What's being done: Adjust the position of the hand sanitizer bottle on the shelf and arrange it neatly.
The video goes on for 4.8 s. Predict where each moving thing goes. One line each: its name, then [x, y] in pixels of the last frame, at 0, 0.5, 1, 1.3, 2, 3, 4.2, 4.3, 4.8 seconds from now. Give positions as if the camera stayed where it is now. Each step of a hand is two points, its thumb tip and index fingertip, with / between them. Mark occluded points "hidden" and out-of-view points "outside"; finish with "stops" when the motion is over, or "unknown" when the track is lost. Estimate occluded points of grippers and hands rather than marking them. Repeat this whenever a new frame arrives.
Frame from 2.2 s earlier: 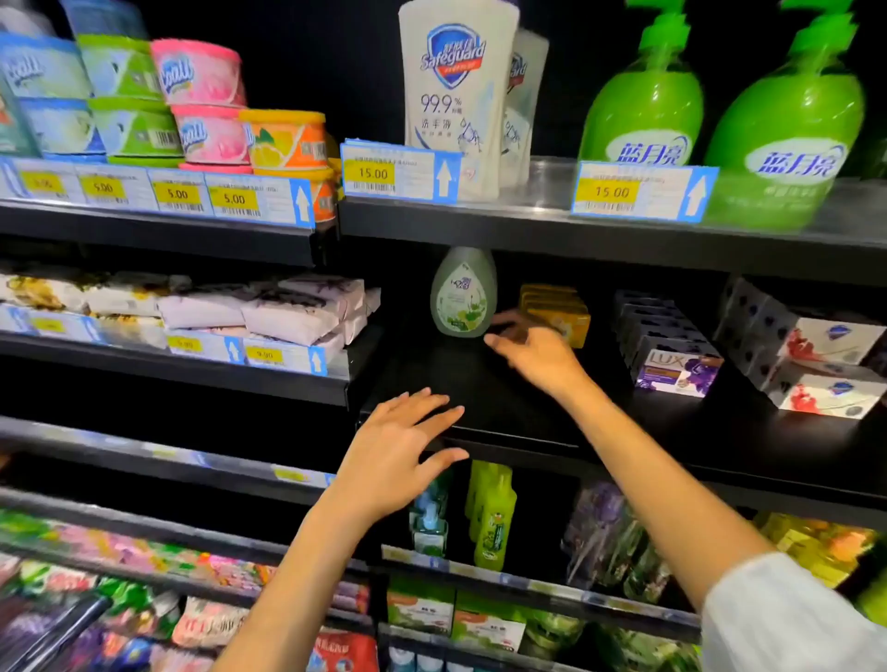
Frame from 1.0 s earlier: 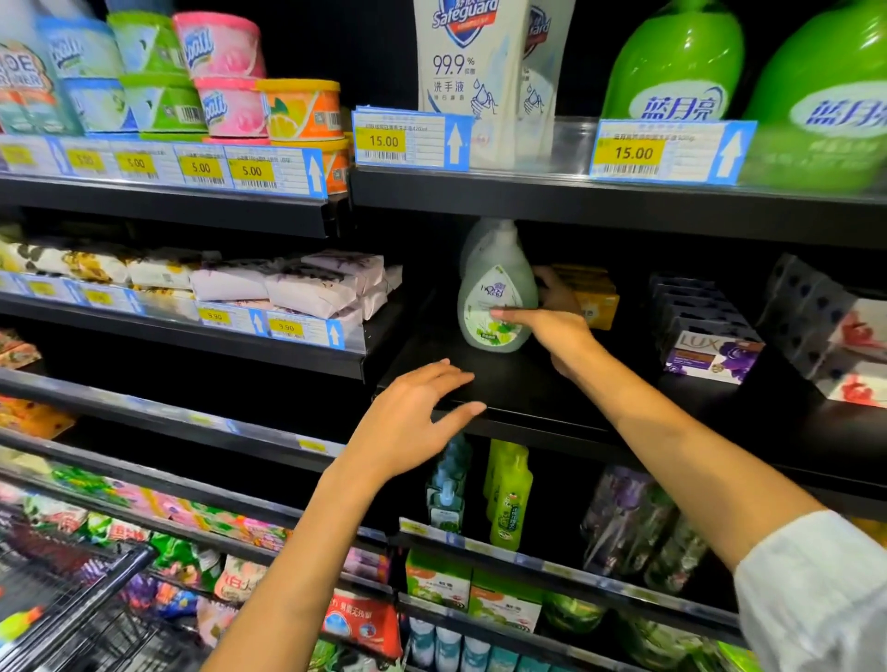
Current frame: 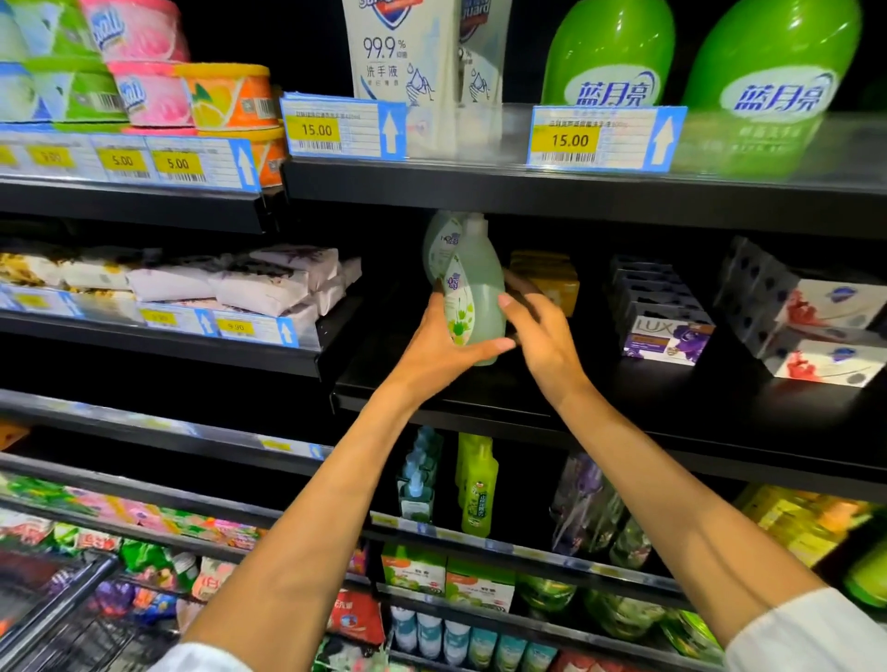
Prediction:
pale green hand sanitizer pump bottle: [474, 292] [469, 292] [464, 300] [470, 303] [485, 297] [461, 299] [532, 315] [550, 312] [565, 300]
left hand: [516, 341]/[467, 296] [496, 337]/[449, 281] [459, 319]/[460, 296] [457, 322]/[458, 298] [461, 315]/[449, 291] [449, 296]/[454, 294] [502, 387]/[488, 326] [503, 418]/[496, 354] [495, 429]/[500, 371]
right hand: [502, 297]/[493, 287] [491, 302]/[496, 270] [490, 304]/[492, 292] [494, 308]/[494, 300] [507, 295]/[514, 307] [495, 304]/[497, 294] [527, 349]/[563, 300] [543, 343]/[583, 299] [556, 330]/[583, 317]

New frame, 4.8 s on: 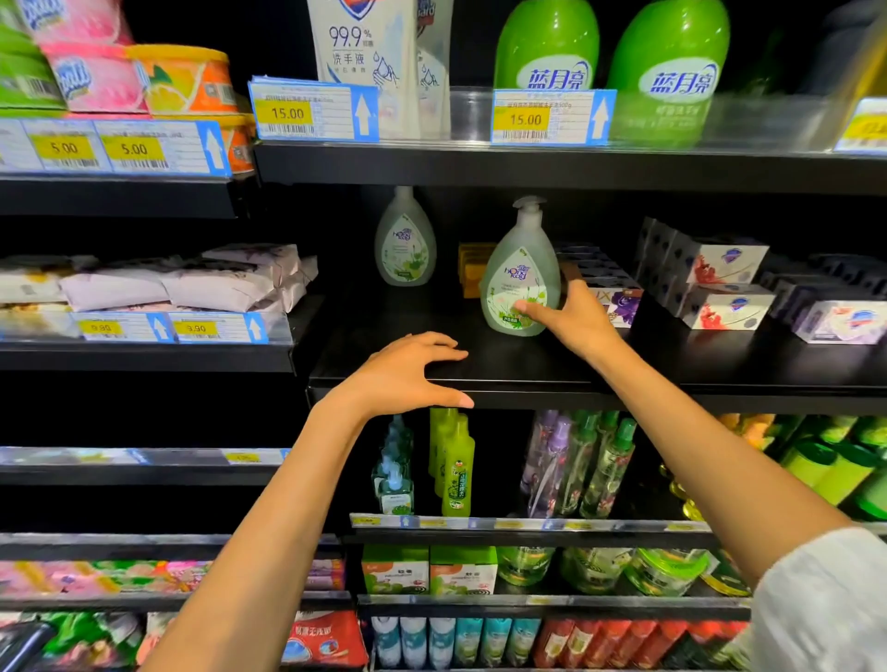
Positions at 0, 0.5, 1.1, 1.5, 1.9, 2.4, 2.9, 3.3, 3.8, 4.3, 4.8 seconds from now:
pale green hand sanitizer pump bottle: [405, 240] [405, 240] [409, 238] [408, 244] [417, 277] [442, 307] [457, 297] [443, 290] [425, 302] [438, 306] [450, 297]
left hand: [473, 400]/[468, 350] [420, 309]/[406, 290] [423, 267]/[402, 250] [425, 272]/[399, 254] [436, 301]/[411, 285] [451, 333]/[434, 306] [447, 324]/[414, 288] [491, 340]/[423, 288] [430, 309]/[419, 299] [425, 315]/[422, 306] [430, 307]/[411, 291]
right hand: [514, 306]/[534, 293] [489, 377]/[492, 343] [491, 393]/[486, 349] [489, 397]/[485, 354] [484, 381]/[482, 343] [461, 315]/[456, 305] [469, 307]/[472, 295] [481, 306]/[465, 294] [466, 312]/[466, 291] [466, 316]/[463, 301] [480, 307]/[480, 286]

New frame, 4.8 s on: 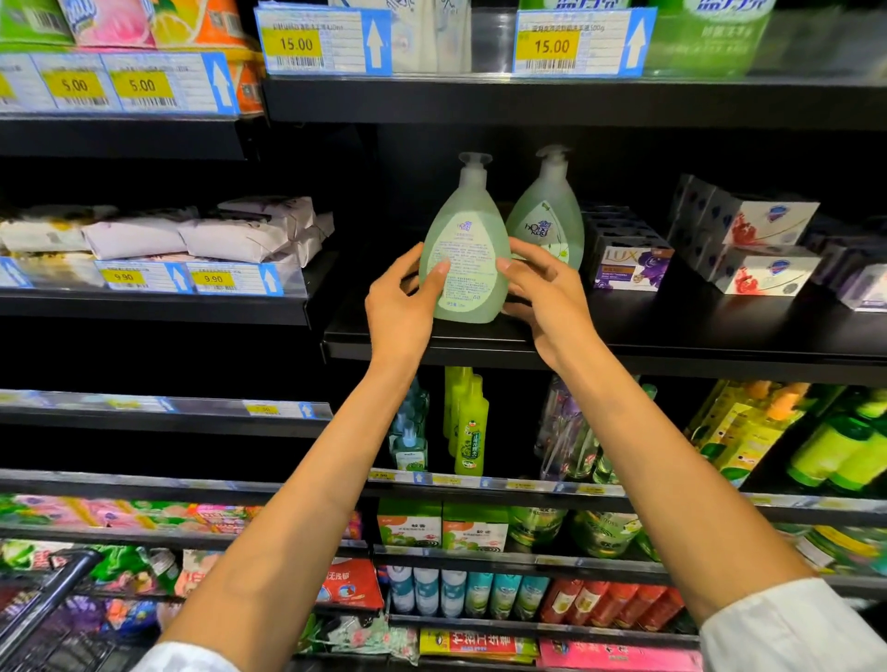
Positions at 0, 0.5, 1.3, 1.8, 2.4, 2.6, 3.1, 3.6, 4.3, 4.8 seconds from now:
pale green hand sanitizer pump bottle: [466, 247] [457, 241] [450, 246] [465, 246] [452, 253] [443, 246] [437, 219] [436, 198] [435, 191] [437, 190]
left hand: [447, 263]/[428, 246] [505, 285]/[450, 239] [419, 246]/[434, 247] [437, 264]/[448, 260] [460, 292]/[431, 246] [449, 284]/[418, 236] [441, 252]/[410, 227] [440, 223]/[415, 212] [435, 214]/[414, 207] [548, 256]/[523, 210]
right hand: [499, 264]/[500, 242] [496, 259]/[492, 236] [475, 268]/[480, 252] [485, 269]/[496, 241] [484, 289]/[495, 254] [498, 349]/[505, 305] [508, 356]/[507, 306] stops

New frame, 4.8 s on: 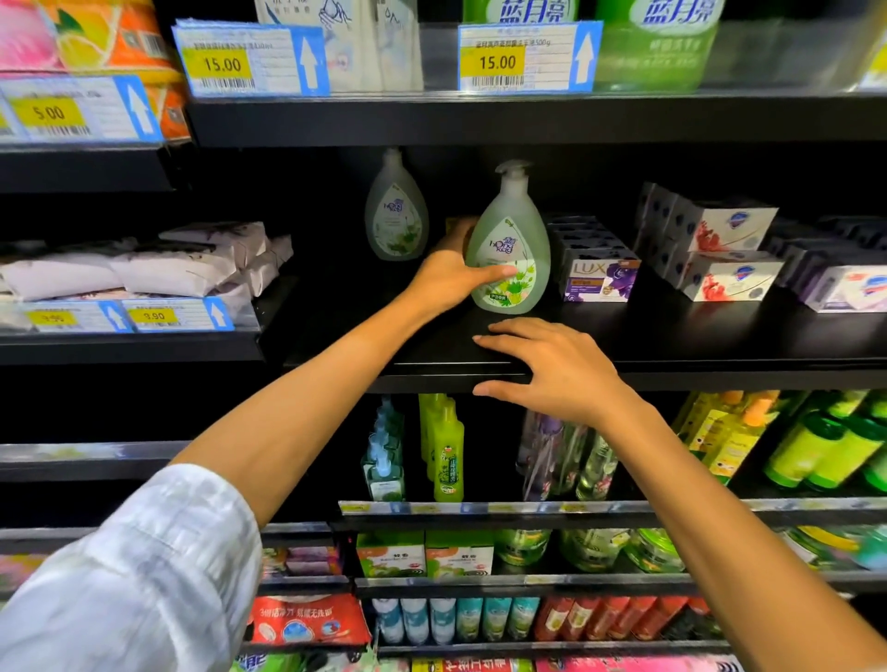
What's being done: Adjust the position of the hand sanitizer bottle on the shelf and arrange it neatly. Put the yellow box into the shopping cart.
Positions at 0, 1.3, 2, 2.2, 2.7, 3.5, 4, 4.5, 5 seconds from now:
pale green hand sanitizer pump bottle: [509, 247] [393, 221] stops
yellow soap box: [466, 247] [466, 247] [466, 247] [466, 247] [481, 250] [482, 291] [496, 282] [483, 283] [495, 286]
left hand: [514, 273]/[487, 227] [407, 248]/[376, 229] [435, 245]/[418, 229] [474, 259]/[454, 229] [468, 267]/[461, 242] [459, 274]/[463, 276] [472, 296]/[467, 273] [478, 300]/[471, 273] [477, 298]/[467, 265]
right hand: [474, 382]/[475, 332] [474, 384]/[473, 328] [501, 379]/[497, 324] [506, 378]/[503, 327] [505, 378]/[504, 327] [511, 290]/[511, 273] [519, 298]/[528, 260] [502, 312]/[507, 268] [508, 296]/[520, 268]

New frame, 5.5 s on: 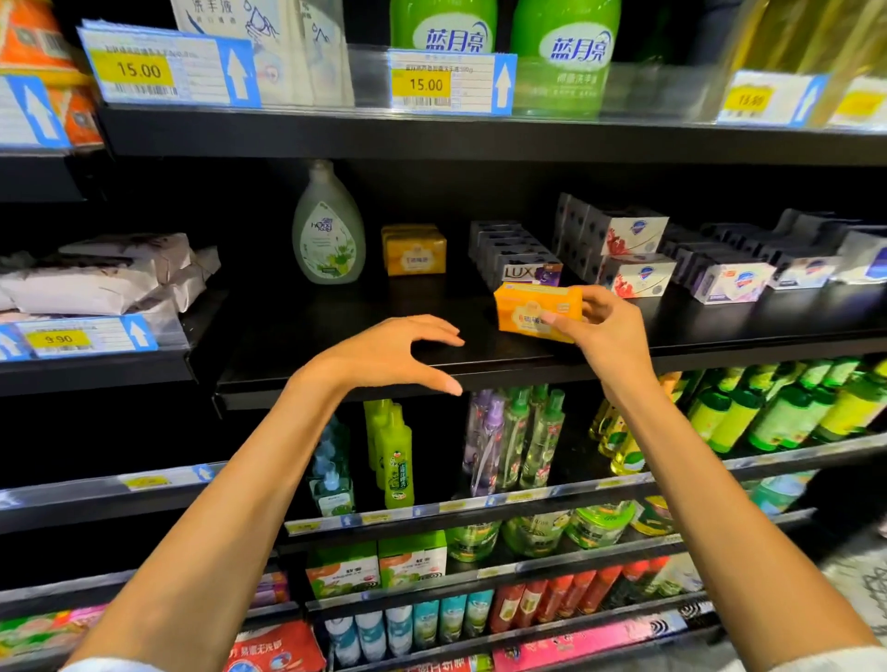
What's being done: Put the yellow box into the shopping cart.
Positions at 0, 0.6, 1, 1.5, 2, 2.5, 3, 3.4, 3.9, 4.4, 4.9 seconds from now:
yellow soap box: [538, 312] [565, 309] [559, 306] [572, 308] stops
yellow soap box: [416, 255] [416, 255] [416, 255] [416, 255] [422, 249] [428, 263] [460, 291] [476, 286] [459, 296] [468, 283] [457, 289]
left hand: [459, 387]/[467, 342] [451, 388]/[463, 343] [454, 375]/[462, 345] [403, 284]/[389, 256] [396, 262]/[386, 243] [408, 276]/[395, 258] [424, 301]/[416, 283] [426, 303]/[418, 281] [417, 298]/[412, 283] [430, 310]/[416, 264] [424, 302]/[413, 284]
right hand: [544, 315]/[557, 298] [575, 311]/[591, 290] [552, 322]/[557, 293] [484, 371]/[480, 338] [485, 371]/[481, 339] [485, 370]/[481, 340] [464, 306]/[486, 258] [468, 300]/[480, 268] [451, 318]/[452, 274] [462, 302]/[466, 267] [467, 297]/[472, 269]

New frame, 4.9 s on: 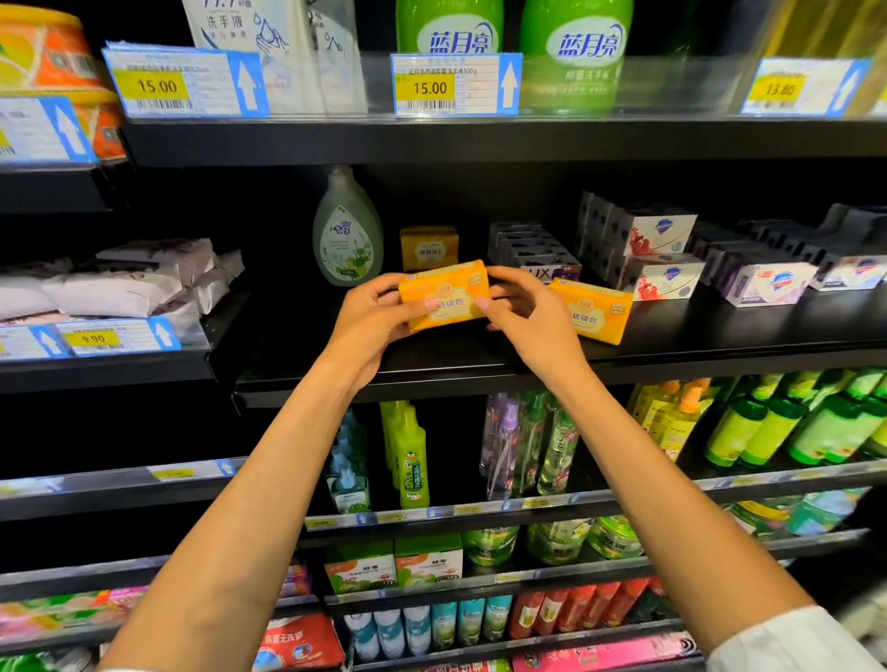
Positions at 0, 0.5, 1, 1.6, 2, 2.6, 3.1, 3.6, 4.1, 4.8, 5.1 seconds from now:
yellow soap box: [592, 310] [581, 307] [593, 315] [855, 413] outside outside outside outside outside outside outside
yellow soap box: [445, 295] [449, 305] [452, 306] [683, 375] outside outside outside outside outside outside outside
left hand: [437, 304]/[427, 286] [439, 310]/[434, 299] [442, 311]/[436, 301] [634, 371]/[618, 358] outside outside outside outside outside outside outside
right hand: [480, 300]/[486, 272] [569, 329]/[606, 284] [587, 320]/[611, 301] [856, 419]/[876, 404] outside outside outside outside outside outside outside

